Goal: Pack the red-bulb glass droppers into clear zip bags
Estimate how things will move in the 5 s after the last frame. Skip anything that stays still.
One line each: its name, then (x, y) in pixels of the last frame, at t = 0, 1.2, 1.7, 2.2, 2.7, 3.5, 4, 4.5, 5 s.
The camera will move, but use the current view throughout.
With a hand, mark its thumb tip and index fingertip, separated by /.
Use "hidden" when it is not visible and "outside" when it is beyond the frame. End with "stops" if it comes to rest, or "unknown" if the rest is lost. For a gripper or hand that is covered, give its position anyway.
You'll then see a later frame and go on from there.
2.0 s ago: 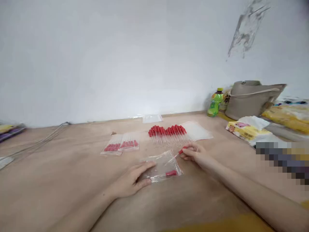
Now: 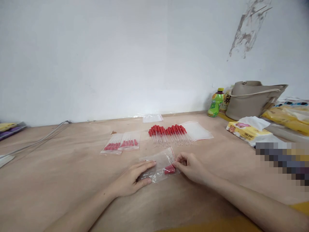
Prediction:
red-bulb glass dropper: hidden (178, 130) (179, 147) (170, 159) (161, 164) stops
red-bulb glass dropper: hidden hidden hidden hidden hidden (181, 131) (184, 145) (185, 146) (170, 156)
right hand: (174, 162)/(177, 166) (176, 127)/(178, 133) (179, 143)/(183, 139) (178, 159)/(176, 157) (174, 159)/(170, 160) (176, 125)/(176, 126) (186, 132)/(187, 131) (193, 136)/(194, 136) (178, 149)/(180, 150)

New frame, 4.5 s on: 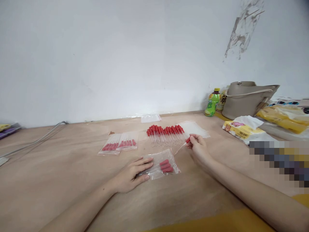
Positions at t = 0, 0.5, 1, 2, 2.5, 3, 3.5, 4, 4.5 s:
red-bulb glass dropper: (182, 146) (168, 155) (160, 160) (157, 160) (157, 160) (157, 160) (157, 160) (157, 160) hidden
red-bulb glass dropper: hidden hidden hidden (177, 132) (182, 129) (178, 143) (177, 145) (173, 150) (162, 161)
left hand: (148, 177)/(155, 164) (148, 176)/(153, 157) (148, 176)/(154, 158) (148, 177)/(156, 165) (148, 176)/(156, 161) (148, 177)/(153, 164) (150, 178)/(157, 161) (150, 180)/(155, 159) (151, 183)/(156, 159)
right hand: (190, 135)/(191, 135) (176, 149)/(177, 149) (168, 155)/(168, 155) (172, 127)/(173, 128) (180, 120)/(181, 120) (185, 136)/(186, 136) (185, 139)/(186, 140) (180, 143)/(184, 144) (171, 158)/(170, 158)

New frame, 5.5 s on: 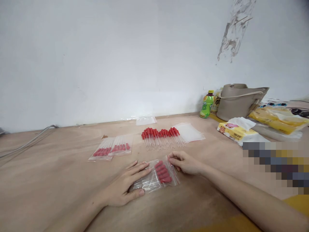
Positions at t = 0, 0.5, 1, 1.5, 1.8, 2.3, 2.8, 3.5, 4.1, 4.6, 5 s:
clear zip bag: (155, 175) (152, 176) (147, 175) (145, 172) (130, 141) (129, 143) (119, 145) (117, 147) stops
clear zip bag: hidden hidden hidden hidden hidden hidden (188, 131) (151, 149) (141, 172) (144, 174) (149, 174)
red-bulb glass dropper: hidden hidden hidden hidden hidden hidden hidden hidden (178, 134) (180, 135) (175, 153)
right hand: (168, 160)/(168, 164) (168, 180)/(162, 169) (163, 174)/(157, 174) (165, 182)/(158, 170) (167, 170)/(161, 162) (173, 148)/(170, 147) (183, 134)/(186, 135) (155, 146)/(158, 148) (174, 128)/(174, 128) (175, 126)/(175, 126) (179, 139)/(182, 139)

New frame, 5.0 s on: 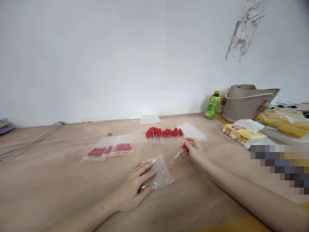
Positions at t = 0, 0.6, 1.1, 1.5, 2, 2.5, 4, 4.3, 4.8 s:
clear zip bag: (154, 173) (156, 172) (155, 173) (154, 172) (154, 172) (156, 171) (158, 171) (160, 171) (162, 172)
red-bulb glass dropper: (179, 153) (179, 153) (176, 155) (174, 155) (168, 163) (165, 166) (161, 175) (162, 179) (162, 179)
left hand: (152, 186)/(158, 172) (155, 185)/(160, 168) (155, 186)/(160, 167) (155, 185)/(160, 164) (155, 185)/(160, 167) (157, 185)/(162, 166) (152, 188)/(158, 171) (151, 189)/(156, 171) (149, 180)/(149, 185)
right hand: (184, 139)/(186, 139) (186, 143)/(189, 143) (181, 147)/(185, 146) (182, 146)/(185, 146) (176, 158)/(178, 156) (172, 164)/(173, 162) (173, 171)/(174, 169) (171, 167)/(174, 163) (180, 133)/(182, 135)

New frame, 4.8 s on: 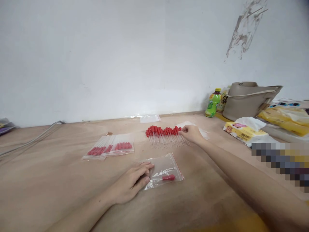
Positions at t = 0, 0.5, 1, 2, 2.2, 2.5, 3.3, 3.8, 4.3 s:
red-bulb glass dropper: (183, 135) (184, 134) (188, 142) (166, 170) (164, 171) (162, 174) stops
red-bulb glass dropper: hidden hidden hidden hidden hidden hidden (177, 133) (186, 138) (172, 160)
left hand: (149, 179)/(149, 184) (149, 185)/(157, 173) (150, 184)/(158, 173) (151, 186)/(157, 168) unknown
right hand: (180, 132)/(182, 134) (177, 128)/(179, 129) (190, 131)/(194, 128) (175, 168)/(172, 167) (174, 170)/(173, 168) (174, 163)/(170, 167) (174, 130)/(175, 130) (188, 125)/(189, 124) (180, 157)/(182, 156)

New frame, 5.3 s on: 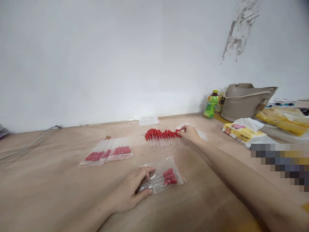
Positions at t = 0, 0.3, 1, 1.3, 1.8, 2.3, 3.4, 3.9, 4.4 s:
red-bulb glass dropper: (183, 135) (181, 134) (179, 155) (185, 155) (169, 167) (161, 170) stops
red-bulb glass dropper: hidden hidden hidden hidden hidden hidden (175, 138) (187, 145) (179, 152)
left hand: (151, 190)/(150, 184) (151, 191)/(150, 186) (150, 191)/(155, 170) (150, 191)/(155, 170) (150, 191)/(156, 170) (150, 190)/(156, 169) (150, 191)/(159, 175) stops
right hand: (179, 132)/(181, 131) (176, 131)/(176, 130) (185, 143)/(188, 143) (190, 142)/(193, 142) (176, 165)/(177, 163) (169, 164)/(172, 165) (174, 138)/(174, 137) (185, 143)/(191, 132) (182, 147)/(184, 146)

